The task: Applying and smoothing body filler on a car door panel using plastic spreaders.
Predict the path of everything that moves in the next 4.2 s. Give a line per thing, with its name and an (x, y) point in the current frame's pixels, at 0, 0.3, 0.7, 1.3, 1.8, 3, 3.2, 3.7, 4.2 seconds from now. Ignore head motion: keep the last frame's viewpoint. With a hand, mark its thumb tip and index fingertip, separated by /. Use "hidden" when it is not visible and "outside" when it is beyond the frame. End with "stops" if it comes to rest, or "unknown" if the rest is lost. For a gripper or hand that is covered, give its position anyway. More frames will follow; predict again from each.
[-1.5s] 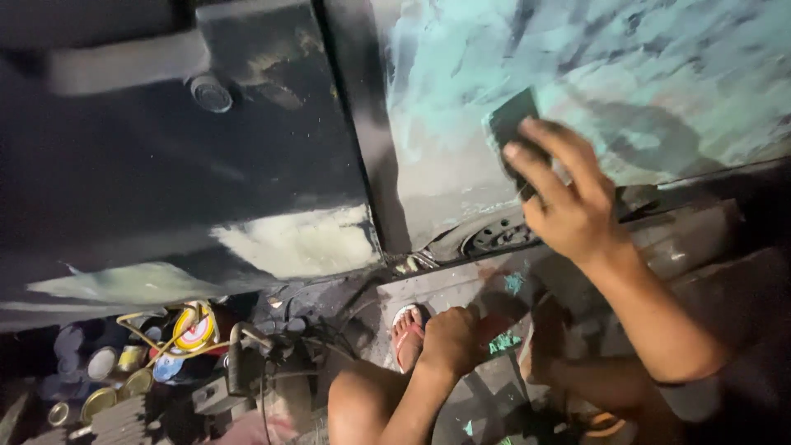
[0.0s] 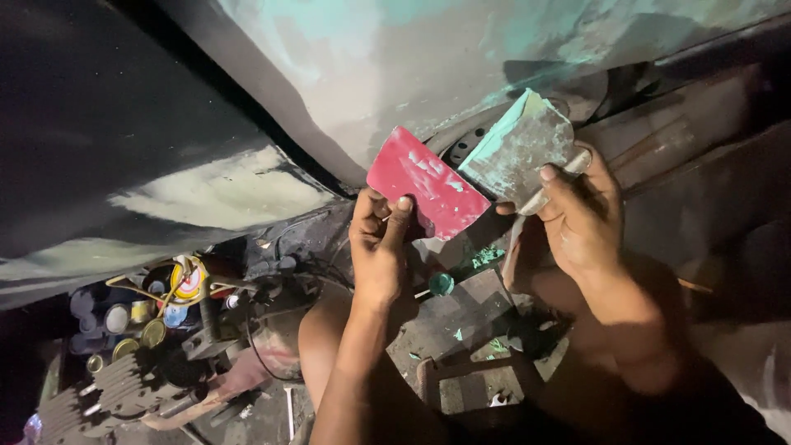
red plastic spreader: (428, 183) (432, 187) (442, 182) (444, 185) (439, 186) (422, 183) (421, 183) (369, 164) (506, 220)
metal scraper with green filler: (524, 153) (529, 159) (539, 160) (532, 172) (520, 188) (500, 214) (497, 219) (487, 225) (640, 211)
left hand: (404, 201)/(401, 199) (406, 202)/(403, 206) (422, 198)/(416, 198) (429, 196)/(419, 208) (426, 195)/(418, 207) (414, 193)/(404, 208) (409, 193)/(400, 209) (361, 187)/(357, 203) (471, 222)/(468, 229)
right hand: (536, 164)/(552, 147) (547, 164)/(563, 148) (548, 171)/(563, 154) (544, 191)/(554, 168) (537, 204)/(542, 185) (502, 226)/(503, 200) (498, 230)/(497, 203) (512, 229)/(511, 204) (648, 174)/(610, 162)

